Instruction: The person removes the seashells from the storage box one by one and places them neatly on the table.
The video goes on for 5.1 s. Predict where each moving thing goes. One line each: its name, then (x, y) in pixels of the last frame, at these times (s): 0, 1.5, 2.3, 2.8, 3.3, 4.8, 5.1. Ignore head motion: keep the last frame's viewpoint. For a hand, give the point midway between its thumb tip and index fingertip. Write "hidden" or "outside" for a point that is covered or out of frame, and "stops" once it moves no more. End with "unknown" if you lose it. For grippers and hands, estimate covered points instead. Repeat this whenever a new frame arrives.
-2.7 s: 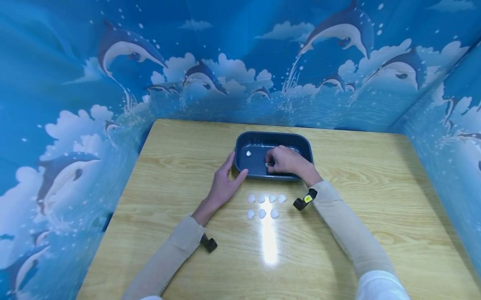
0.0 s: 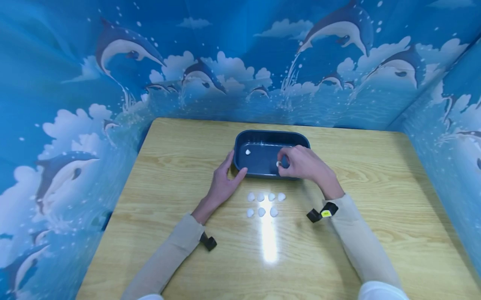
small seashell with a dark side: (278, 164) (292, 191) (293, 196) (294, 198) (294, 198) (294, 199) hidden
right hand: (278, 165) (293, 193) (294, 197) (293, 199) (294, 200) (260, 154) (253, 153)

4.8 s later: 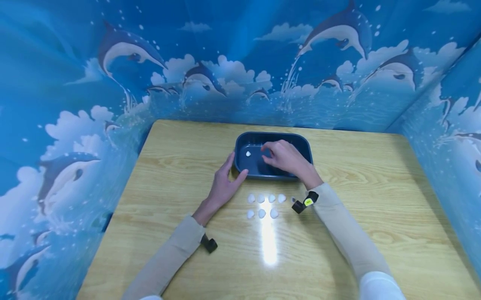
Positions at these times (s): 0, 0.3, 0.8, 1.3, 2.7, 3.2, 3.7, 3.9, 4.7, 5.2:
small white seashell: (248, 153) (248, 153) (248, 153) (248, 155) (256, 159) (258, 161) stops
right hand: (260, 155) (253, 155) (246, 154) (247, 155) (255, 159) (255, 162) stops

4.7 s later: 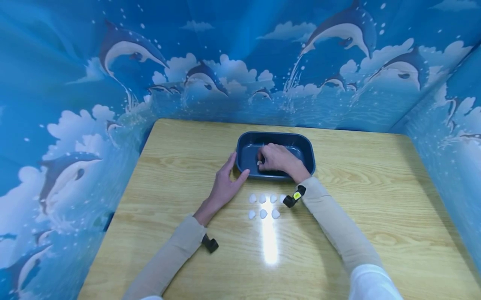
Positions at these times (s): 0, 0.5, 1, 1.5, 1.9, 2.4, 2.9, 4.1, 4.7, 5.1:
small white seashell: (259, 163) (260, 163) (260, 162) (260, 163) (261, 162) (261, 163) (262, 163) (263, 165) (267, 162) (276, 162)
right hand: (259, 164) (259, 164) (263, 166) (259, 163) (263, 166) (263, 166) (265, 166) (263, 167) (268, 163) (278, 163)

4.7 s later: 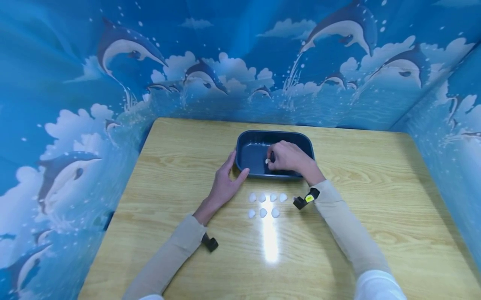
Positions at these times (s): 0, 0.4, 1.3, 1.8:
small white seashell: (267, 161) (276, 161) (301, 196) (305, 200)
right hand: (268, 162) (277, 162) (304, 197) (307, 201)

